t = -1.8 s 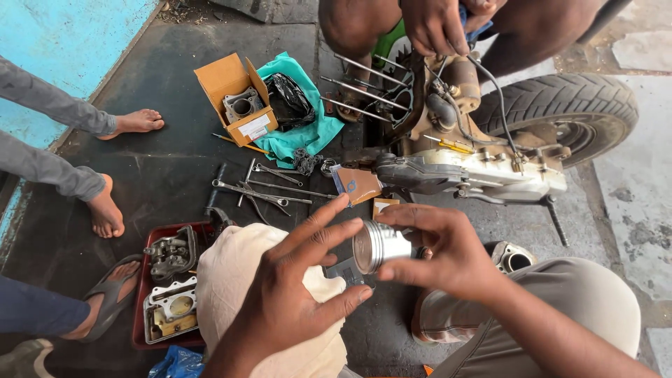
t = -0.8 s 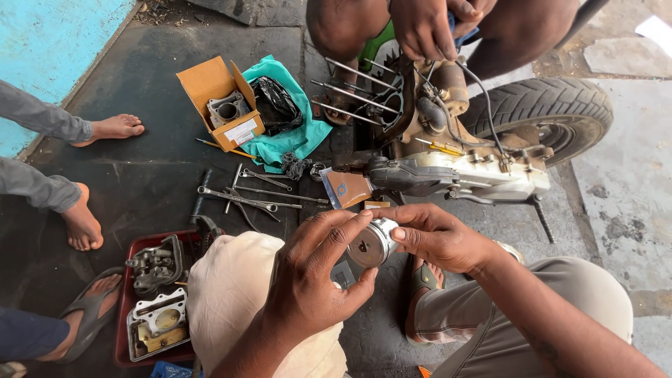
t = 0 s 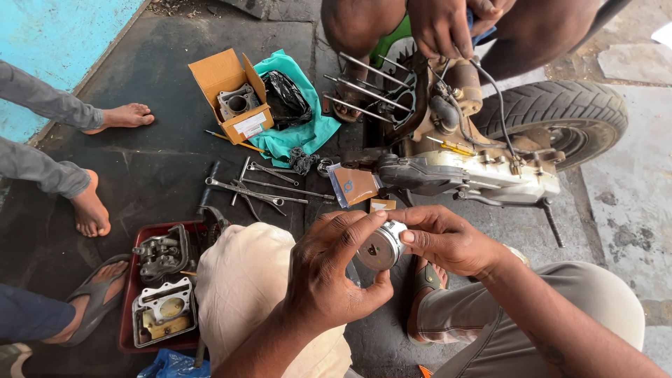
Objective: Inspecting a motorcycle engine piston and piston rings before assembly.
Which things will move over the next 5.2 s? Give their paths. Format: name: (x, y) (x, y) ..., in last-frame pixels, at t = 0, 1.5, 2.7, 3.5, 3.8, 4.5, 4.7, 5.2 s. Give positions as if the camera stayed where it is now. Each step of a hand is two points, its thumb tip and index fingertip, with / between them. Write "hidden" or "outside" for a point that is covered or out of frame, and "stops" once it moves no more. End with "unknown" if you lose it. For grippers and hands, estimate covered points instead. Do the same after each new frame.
silver engine piston: (382, 247) (256, 318) (243, 329) (243, 329) (243, 329) (249, 328) (249, 328) (258, 321)
thin metal piston ring: hidden outside (284, 355) (279, 375) (260, 333) (252, 328) (254, 327) (259, 322)
left hand: (382, 270)/(381, 210) (261, 314)/(214, 264) (205, 360)/(209, 357) outside (245, 338)/(235, 314) (268, 349)/(247, 319) (269, 350)/(248, 316) (275, 343)/(254, 306)
right hand: (403, 235)/(378, 220) (312, 250)/(307, 242) (331, 341)/(328, 344) (319, 341)/(316, 331) (309, 321)/(306, 313) (304, 313)/(305, 318) (305, 313)/(307, 320) (305, 315)/(308, 310)

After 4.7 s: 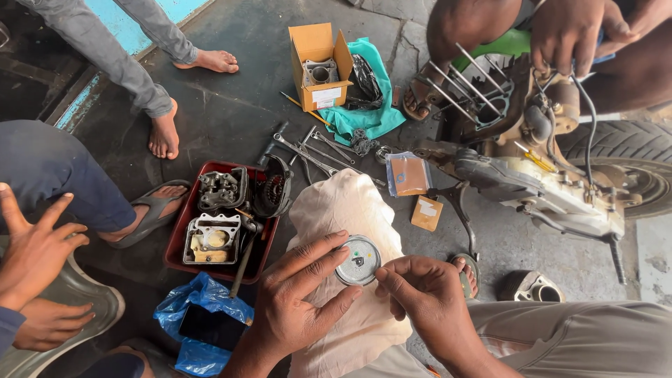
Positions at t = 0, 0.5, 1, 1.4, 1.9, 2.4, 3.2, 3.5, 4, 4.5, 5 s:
silver engine piston: (357, 259) (364, 255) (365, 255) (367, 253) (372, 250) (375, 249) (624, 167) outside outside outside outside
thin metal piston ring: (357, 261) (363, 257) (364, 258) (365, 257) (369, 255) hidden hidden hidden hidden hidden hidden
left hand: (357, 291)/(346, 253) (361, 287)/(352, 246) (359, 286)/(350, 247) (360, 287)/(353, 236) (371, 283)/(356, 229) (365, 282)/(353, 227) (544, 209)/(527, 158) (586, 167)/(579, 146) (577, 193)/(599, 149) (542, 214)/(571, 168) (545, 210)/(585, 151)
right hand: (384, 272)/(379, 281) (385, 273)/(384, 271) (375, 290)/(384, 249) (376, 287)/(387, 244) (381, 283)/(386, 235) (385, 282)/(386, 233) (507, 234)/(530, 180) (571, 203)/(584, 168) (552, 218)/(575, 185) (537, 234)/(553, 186) (561, 231)/(574, 165)

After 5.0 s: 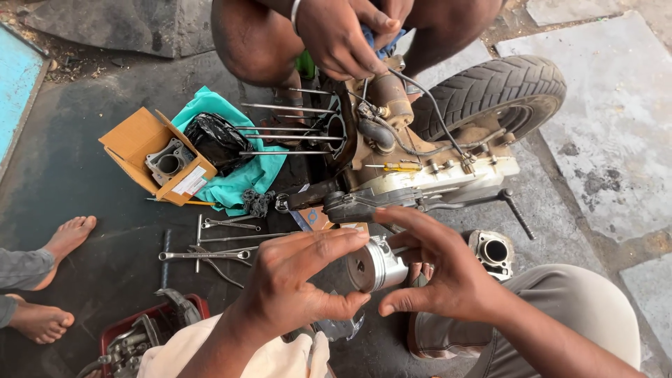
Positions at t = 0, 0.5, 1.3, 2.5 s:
silver engine piston: hidden (396, 266) (295, 298) (225, 249)
left hand: (362, 295)/(358, 235) (366, 297)/(362, 233) (254, 234)/(213, 174) (199, 191)/(167, 157)
right hand: (385, 308)/(380, 216) (389, 304)/(375, 233) (325, 300)/(334, 258) (277, 286)/(280, 271)

